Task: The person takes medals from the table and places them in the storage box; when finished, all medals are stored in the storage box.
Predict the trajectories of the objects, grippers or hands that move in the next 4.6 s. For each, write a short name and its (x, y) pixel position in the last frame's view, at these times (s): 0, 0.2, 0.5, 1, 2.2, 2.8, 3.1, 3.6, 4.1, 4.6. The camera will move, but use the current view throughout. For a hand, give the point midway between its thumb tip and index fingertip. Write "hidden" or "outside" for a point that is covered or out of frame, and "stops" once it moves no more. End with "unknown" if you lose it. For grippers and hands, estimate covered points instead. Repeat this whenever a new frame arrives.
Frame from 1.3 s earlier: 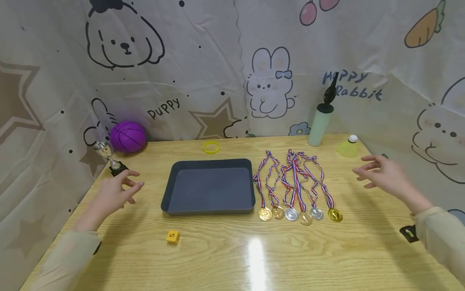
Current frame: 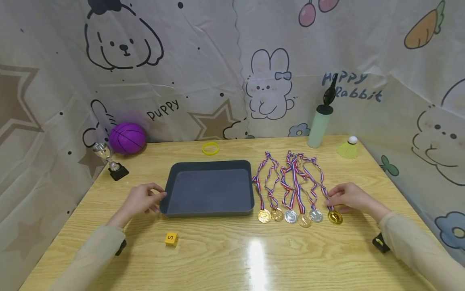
gold medal with striped ribbon: (335, 217) (336, 218) (337, 218) (338, 214) (343, 187) (336, 167) (323, 159) (277, 155) (241, 169) (241, 198)
right hand: (323, 198) (323, 200) (323, 201) (327, 196) (333, 171) (326, 150) (314, 142) (268, 137) (238, 152) (237, 181)

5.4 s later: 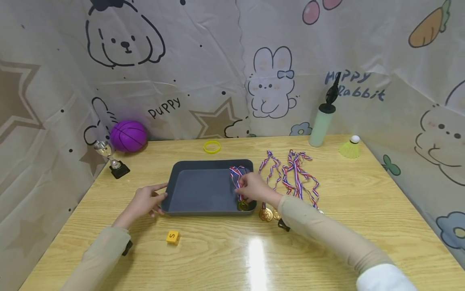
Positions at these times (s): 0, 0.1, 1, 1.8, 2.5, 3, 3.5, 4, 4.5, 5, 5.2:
silver medal with striped ribbon: (318, 215) (318, 215) (318, 215) (318, 215) (318, 215) (318, 215) (320, 214) (322, 206) (323, 206) (325, 185) (323, 173)
right hand: (238, 190) (238, 191) (243, 188) (249, 192) (310, 189) (312, 197) (312, 199) (315, 189) (315, 189) (316, 168) (316, 157)

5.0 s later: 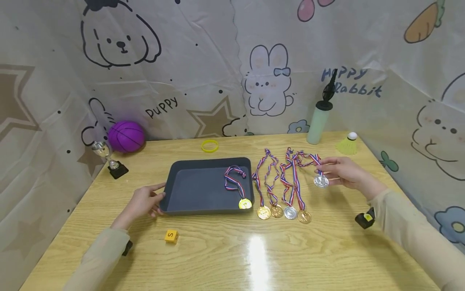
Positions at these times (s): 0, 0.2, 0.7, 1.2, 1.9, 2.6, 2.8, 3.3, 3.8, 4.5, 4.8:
silver medal with striped ribbon: (321, 182) (319, 170) (322, 149) (301, 134) (239, 141) (227, 182) (229, 189) (231, 204) stops
right hand: (313, 165) (312, 154) (315, 133) (290, 117) (235, 125) (225, 166) (227, 174) (227, 190) (229, 192) (232, 193) (233, 194)

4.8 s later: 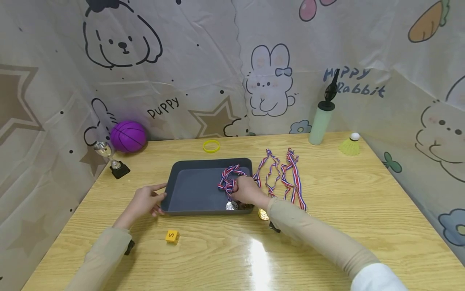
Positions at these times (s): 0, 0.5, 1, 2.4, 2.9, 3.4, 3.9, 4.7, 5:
bronze medal with striped ribbon: (306, 218) (306, 218) (306, 218) (306, 218) (306, 217) (308, 212) (310, 211) (314, 198) (315, 182)
right hand: (234, 194) (235, 194) (272, 177) (298, 201) (298, 201) (303, 194) (303, 194) (306, 179) (307, 163)

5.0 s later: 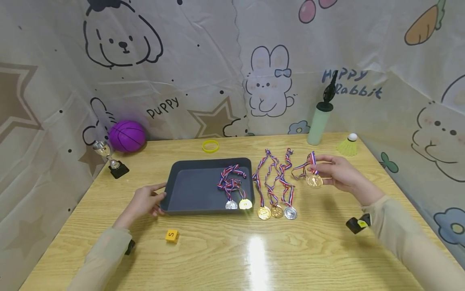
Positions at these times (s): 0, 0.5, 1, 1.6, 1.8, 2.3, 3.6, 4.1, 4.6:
bronze medal with striped ribbon: (315, 181) (292, 177) (247, 186) (219, 174) (216, 182) (217, 199) (220, 205) stops
right hand: (306, 163) (282, 158) (237, 165) (219, 156) (217, 164) (215, 181) (220, 190) (223, 192) (248, 188)

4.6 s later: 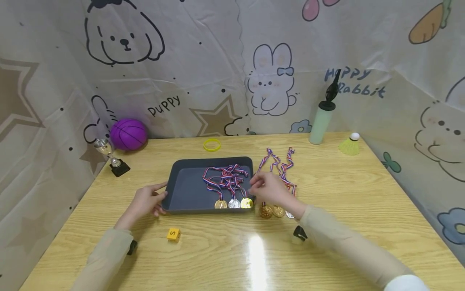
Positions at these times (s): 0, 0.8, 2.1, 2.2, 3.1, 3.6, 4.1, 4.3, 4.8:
silver medal with striped ribbon: (291, 214) (291, 214) (292, 211) (293, 211) (294, 209) (292, 205) (296, 187) (293, 182) (283, 172)
right hand: (250, 187) (290, 184) (287, 203) (287, 203) (289, 200) (289, 195) (291, 176) (287, 169) (276, 157)

